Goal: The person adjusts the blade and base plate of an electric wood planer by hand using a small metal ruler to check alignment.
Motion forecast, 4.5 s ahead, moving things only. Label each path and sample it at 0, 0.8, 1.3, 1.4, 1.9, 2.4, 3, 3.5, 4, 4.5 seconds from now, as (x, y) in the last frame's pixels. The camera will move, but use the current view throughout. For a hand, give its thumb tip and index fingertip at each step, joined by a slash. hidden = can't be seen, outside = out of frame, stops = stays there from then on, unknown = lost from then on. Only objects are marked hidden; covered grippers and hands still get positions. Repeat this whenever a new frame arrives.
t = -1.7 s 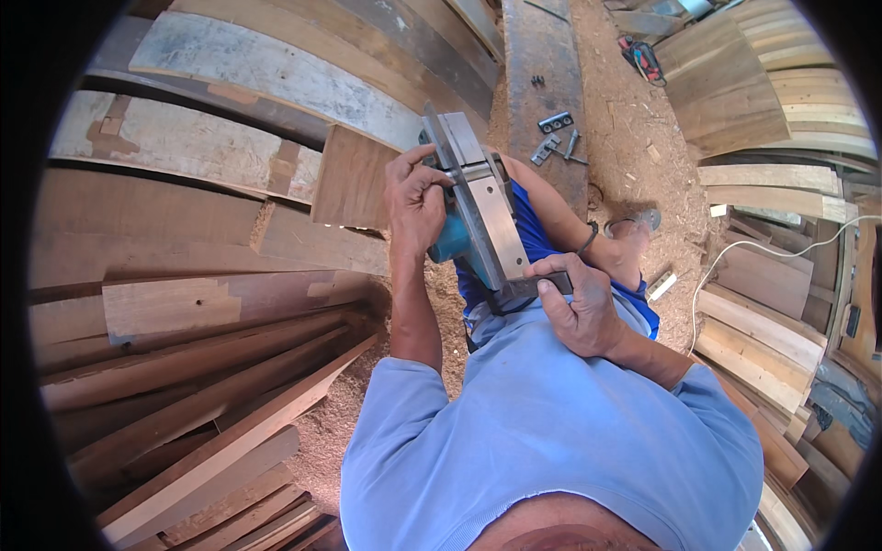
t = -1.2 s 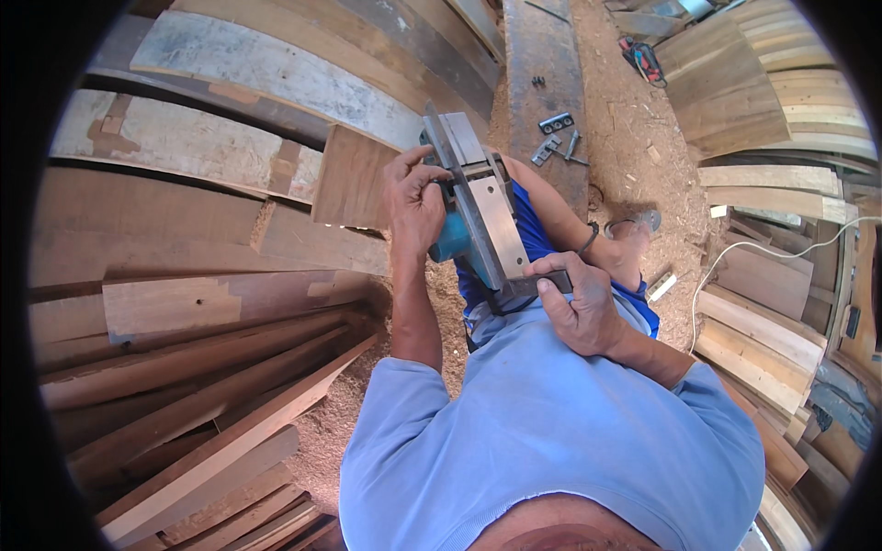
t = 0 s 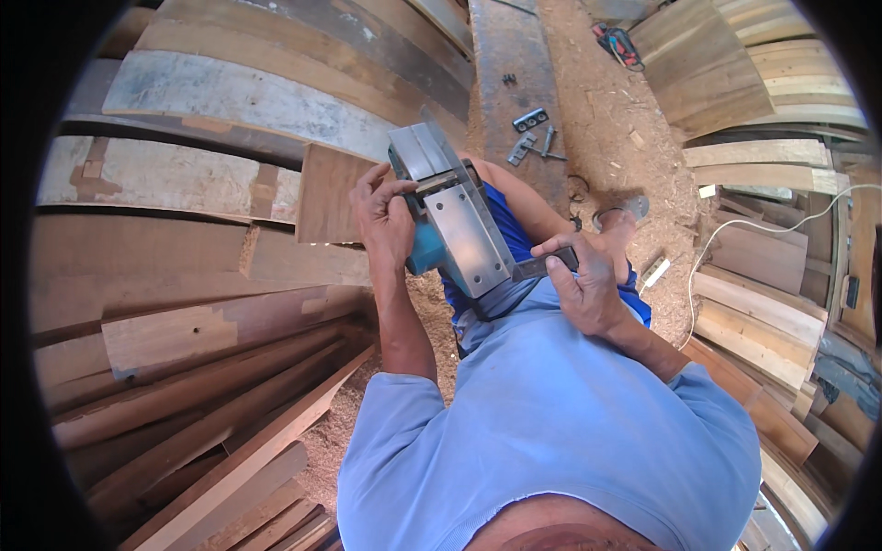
metal try square ruler with black handle: (488, 220) (488, 221) (489, 220) (489, 220) (489, 223) (488, 224) (487, 223) (488, 223) (500, 161) (467, 226)
right hand: (553, 260)/(545, 251) (551, 263)/(546, 253) (553, 256)/(546, 246) (552, 259)/(544, 249) (551, 263)/(545, 254) (551, 263)/(545, 254) (551, 263)/(545, 254) (551, 264)/(544, 256) (565, 196)/(559, 188) (537, 259)/(530, 249)

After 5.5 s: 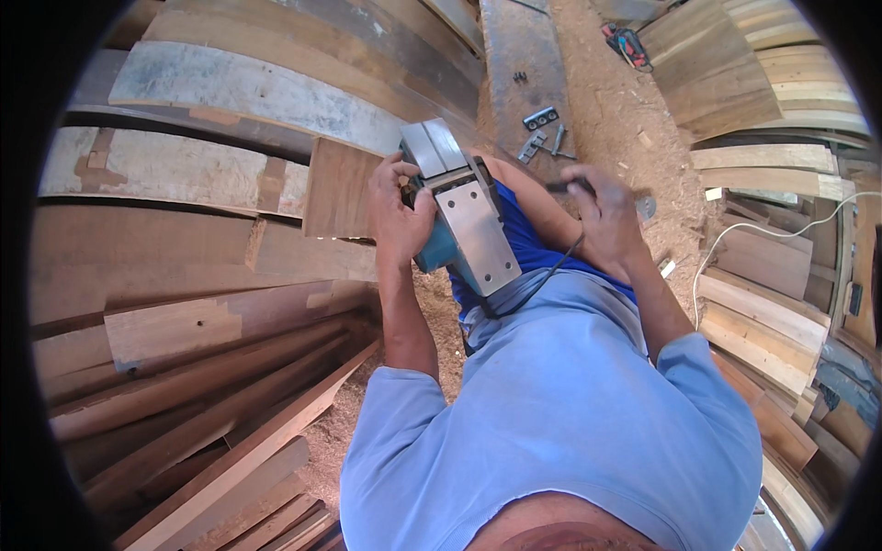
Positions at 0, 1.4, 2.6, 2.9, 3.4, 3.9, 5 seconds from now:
teal electric wood planer: (458, 208) (482, 195) (471, 202) stops
metal try square ruler with black handle: (517, 164) hidden (497, 146) stops
small metal T-handle socket wrench: (560, 142) (572, 135) (488, 174) (486, 174) (491, 178) (483, 179) (480, 186)
left hand: (423, 190)/(413, 166) (477, 194)/(449, 148) (451, 183)/(418, 151) (451, 182)/(419, 150) (452, 183)/(425, 151) (446, 184)/(423, 153) (455, 188)/(425, 154)
right hand: (571, 187)/(570, 176) (566, 152)/(564, 143) (515, 182)/(497, 171) (511, 182)/(496, 174) (495, 169)/(495, 167) (497, 182)/(484, 173) (472, 191)/(478, 183)

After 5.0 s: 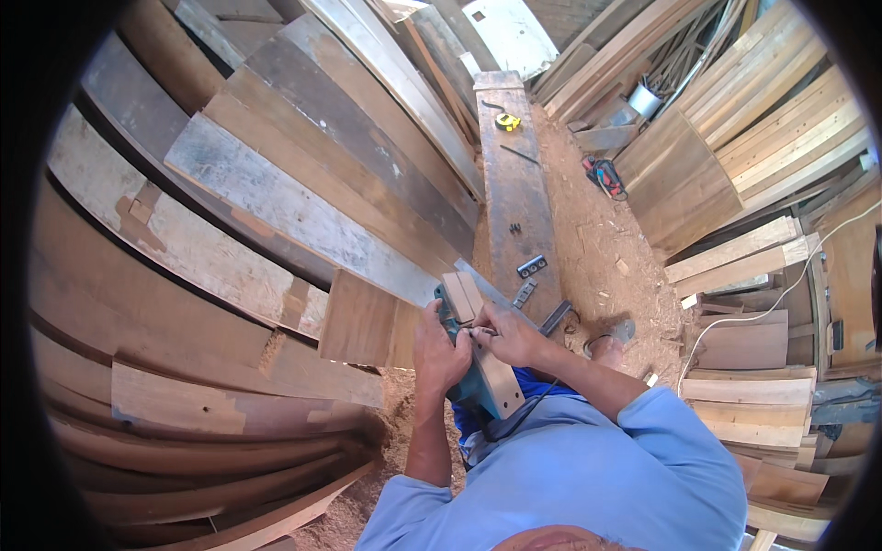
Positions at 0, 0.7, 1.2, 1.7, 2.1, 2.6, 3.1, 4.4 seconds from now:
small metal T-handle socket wrench: (482, 331) (486, 322) (482, 324) (498, 319) (491, 322) (495, 323) (499, 324) (541, 295)
right hand: (476, 334)/(481, 327) (504, 332)/(495, 326) (486, 322)/(472, 311) (512, 326)/(495, 313) (500, 330)/(491, 316) (505, 330)/(487, 309) (503, 329)/(487, 311) (543, 293)/(538, 286)

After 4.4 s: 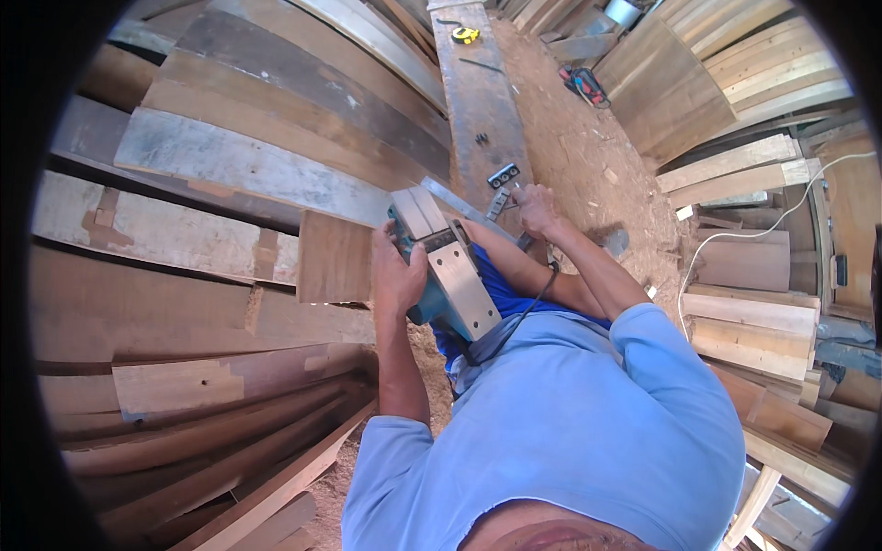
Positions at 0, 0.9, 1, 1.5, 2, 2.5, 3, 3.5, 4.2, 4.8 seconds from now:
metal try square ruler with black handle: (480, 220) (488, 227) (484, 226) (476, 257) (477, 266) (473, 270) (474, 270) stops
left hand: (416, 245)/(391, 222) (422, 242)/(392, 218) (418, 245)/(391, 219) (407, 255)/(413, 239) (404, 256)/(409, 241) (403, 258)/(409, 242) (409, 263)/(419, 251) (397, 261)/(410, 242) (401, 262)/(412, 247) (392, 261)/(406, 243)
right hand: (520, 205)/(515, 199) (527, 221)/(527, 216) (525, 218)/(525, 213) (540, 269)/(537, 267) (540, 284)/(536, 279) (536, 289)/(532, 286) (535, 290)/(531, 287) stops

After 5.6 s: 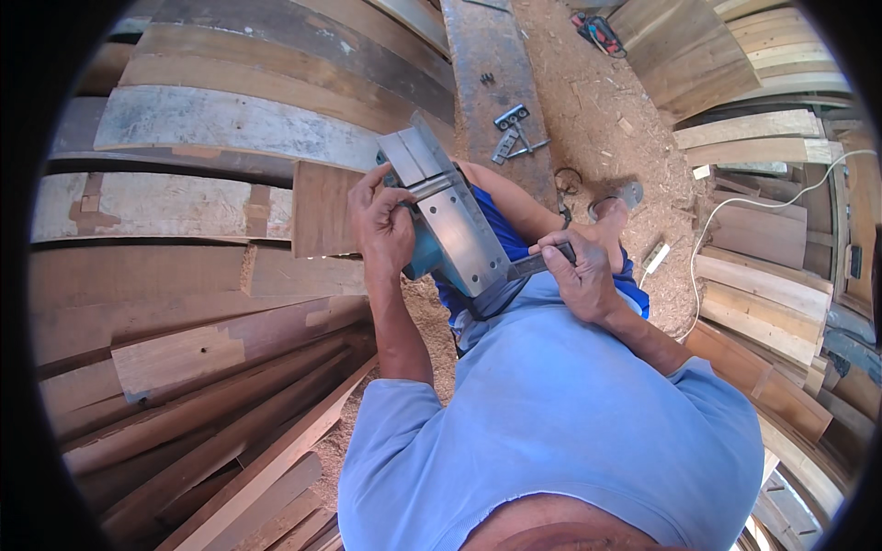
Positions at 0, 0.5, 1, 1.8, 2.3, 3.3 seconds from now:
metal try square ruler with black handle: (480, 220) (465, 223) (442, 237) (444, 238) (444, 238) (479, 218)
right hand: (546, 250)/(541, 248) (539, 255)/(533, 251) (514, 275)/(511, 267) (517, 274)/(513, 264) (518, 273)/(515, 264) (542, 247)/(538, 241)

